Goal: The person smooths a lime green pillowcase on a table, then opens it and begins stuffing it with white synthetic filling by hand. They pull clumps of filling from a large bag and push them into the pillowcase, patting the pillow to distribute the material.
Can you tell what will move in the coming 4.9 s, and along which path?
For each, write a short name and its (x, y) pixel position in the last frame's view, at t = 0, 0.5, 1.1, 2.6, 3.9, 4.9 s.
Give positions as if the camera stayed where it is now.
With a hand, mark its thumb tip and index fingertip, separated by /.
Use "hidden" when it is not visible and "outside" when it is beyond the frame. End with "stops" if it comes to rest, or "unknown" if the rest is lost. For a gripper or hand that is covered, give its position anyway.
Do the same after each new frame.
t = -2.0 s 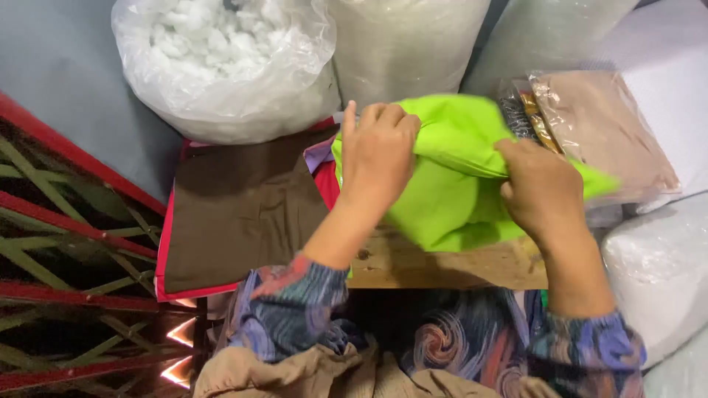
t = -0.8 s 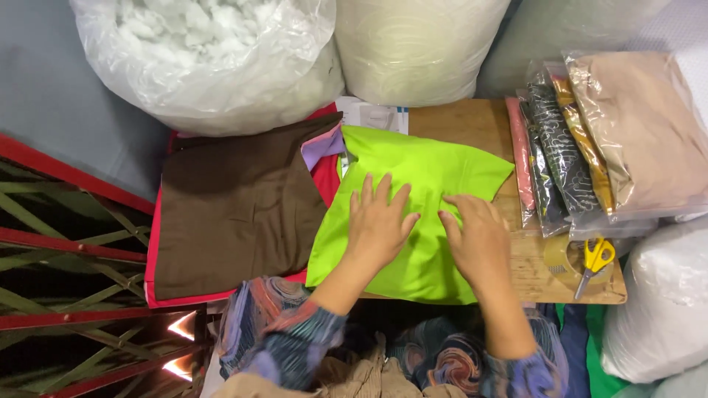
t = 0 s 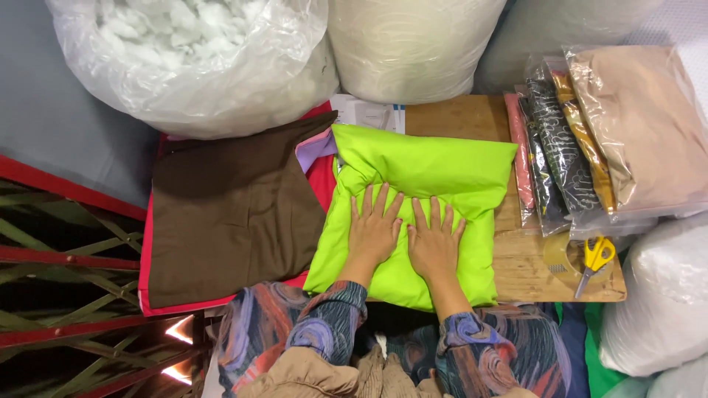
lime green pillow: (412, 214) (414, 219) (415, 212) (418, 243) (416, 203) (414, 225)
left hand: (400, 218)/(402, 195) (400, 279)/(383, 254) (372, 288)/(386, 245) (392, 212)/(386, 192) (395, 211)/(385, 178) (360, 190)/(331, 159)
right hand: (411, 224)/(415, 200) (417, 267)/(428, 247) (414, 254)/(423, 233) (414, 327)/(383, 277) (532, 155)/(566, 143) (505, 173)/(526, 147)

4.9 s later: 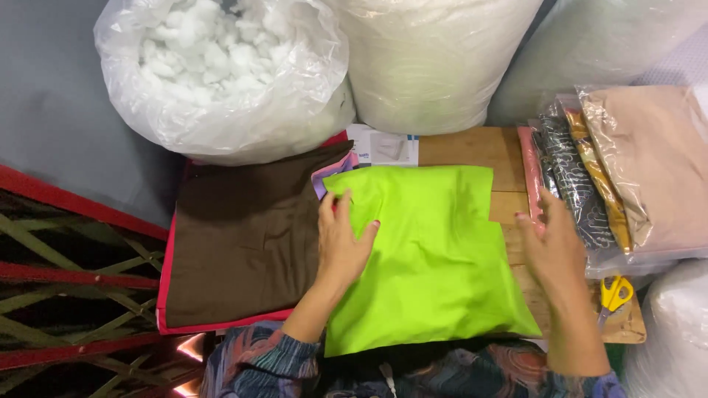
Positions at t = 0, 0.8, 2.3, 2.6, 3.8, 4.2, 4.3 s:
left hand: (374, 223)/(347, 192) (407, 303)/(397, 253) (380, 240)/(346, 195) (402, 288)/(402, 249) (403, 296)/(399, 257) (406, 256)/(361, 207) (413, 255)/(405, 225)
right hand: (518, 214)/(540, 188) (435, 240)/(442, 220) (495, 327)/(475, 266) (427, 243)/(424, 221) (399, 226)/(408, 172) (456, 231)/(445, 207) (455, 238)/(455, 203)

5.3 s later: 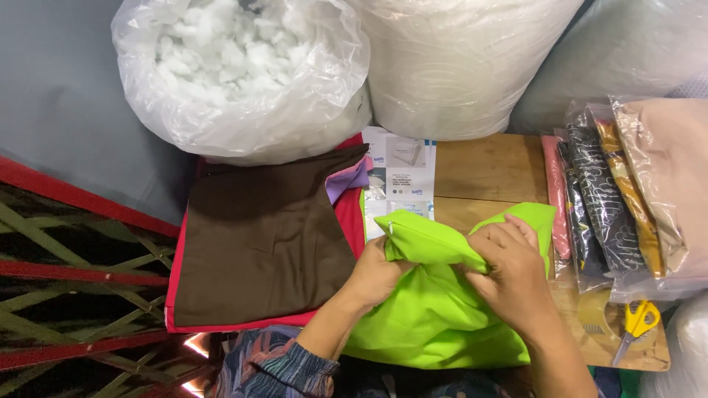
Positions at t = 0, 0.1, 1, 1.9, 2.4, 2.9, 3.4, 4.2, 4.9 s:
lime green pillow: (448, 290) (452, 283) (475, 224) (501, 314) (448, 283) (417, 273) (462, 248) (429, 259) (422, 241)
left hand: (425, 256)/(425, 243) (417, 243)/(421, 230) (365, 232)/(343, 188) (419, 334)/(451, 271) (415, 238)/(419, 227) (379, 217)/(390, 202) (350, 206)/(345, 185) (411, 323)/(413, 270) (460, 334)/(458, 257)
right hand: (464, 268)/(466, 251) (467, 252)/(480, 216) (571, 212)/(575, 194) (526, 321)/(483, 292) (541, 210)/(552, 209) (465, 226)/(452, 222) (585, 223)/(579, 198) (448, 271)/(451, 240) (480, 285)/(469, 260)

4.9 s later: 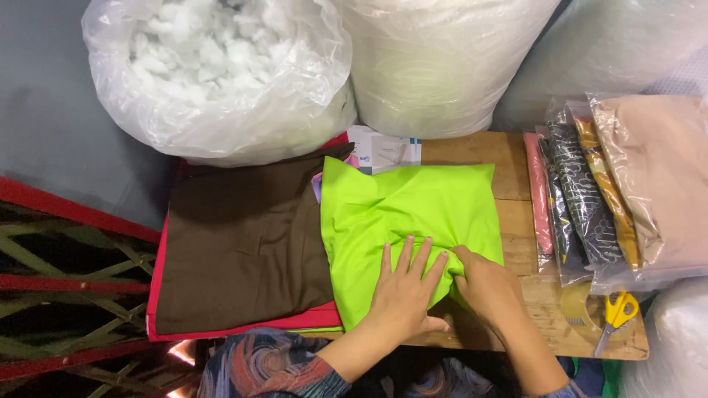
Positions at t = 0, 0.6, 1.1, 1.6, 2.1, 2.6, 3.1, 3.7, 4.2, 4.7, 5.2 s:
lime green pillow: (409, 238) (441, 305) (430, 279) (459, 232) (462, 230) (435, 240) (434, 281) (431, 279) (435, 277) (435, 242) (434, 250)
left hand: (448, 329)/(445, 253) (408, 276)/(430, 259) (389, 231)/(392, 192) (378, 196)/(381, 197) (373, 246)/(376, 196) (408, 304)/(406, 271) (426, 288)/(405, 280) (410, 256)/(403, 224) (409, 250)/(401, 231) (416, 225)/(405, 194) (415, 221)/(404, 192)
right hand: (467, 280)/(456, 256) (484, 239)/(480, 237) (504, 279)/(484, 245) (509, 250)/(522, 200) (536, 252)/(561, 213) (449, 319)/(441, 283) (454, 288)/(455, 269) (421, 256)/(427, 230) (427, 249)/(429, 233) (431, 224)/(450, 202) (430, 221)/(448, 199)

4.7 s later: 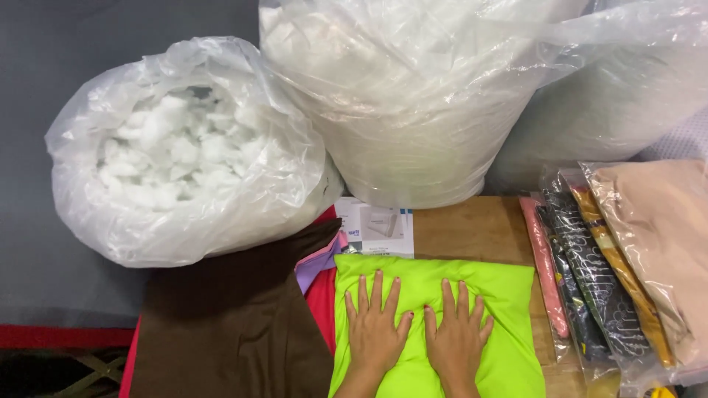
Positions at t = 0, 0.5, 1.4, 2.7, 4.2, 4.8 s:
lime green pillow: (434, 332) (434, 342) (441, 381) outside (431, 347) (431, 347)
left hand: (411, 313)/(397, 278) (409, 308)/(395, 276) outside/(407, 372) outside (416, 344)/(406, 307) (409, 292)/(399, 264)
right hand: (428, 309)/(447, 282) (427, 305)/(444, 278) outside/(470, 363) outside (432, 347)/(443, 314) (420, 295)/(433, 269)

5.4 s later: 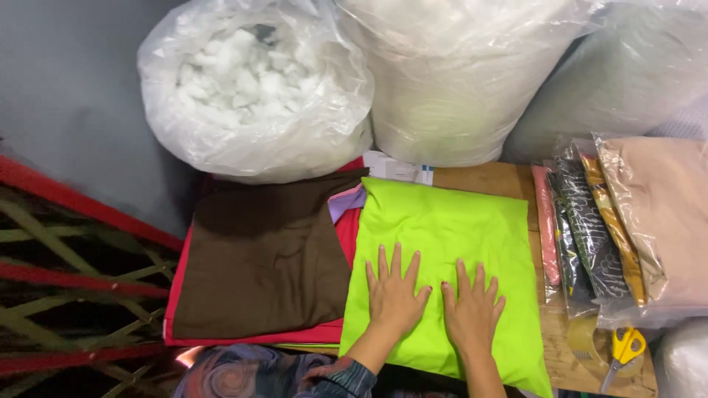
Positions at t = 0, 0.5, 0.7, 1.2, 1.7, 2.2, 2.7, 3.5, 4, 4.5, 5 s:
lime green pillow: (445, 282) (448, 289) (446, 291) (453, 270) (456, 263) (452, 272) (455, 267) (451, 262) (454, 280) stops
left hand: (430, 287)/(416, 251) (417, 331)/(410, 297) (401, 305)/(390, 286) (344, 293)/(349, 263) (412, 299)/(401, 274) (428, 292)/(431, 263) (423, 313)/(418, 284) (427, 289)/(425, 262) (418, 326)/(418, 292) (420, 314)/(422, 289) (412, 331)/(408, 303)
right hand: (446, 284)/(460, 261) (420, 316)/(435, 287) (411, 340)/(414, 297) (434, 303)/(426, 274) (439, 299)/(444, 263) (430, 281)/(431, 252) (423, 283)/(432, 258) (434, 278)/(449, 254) (429, 288)/(444, 263) (434, 281)/(447, 260) (427, 311)/(437, 283)

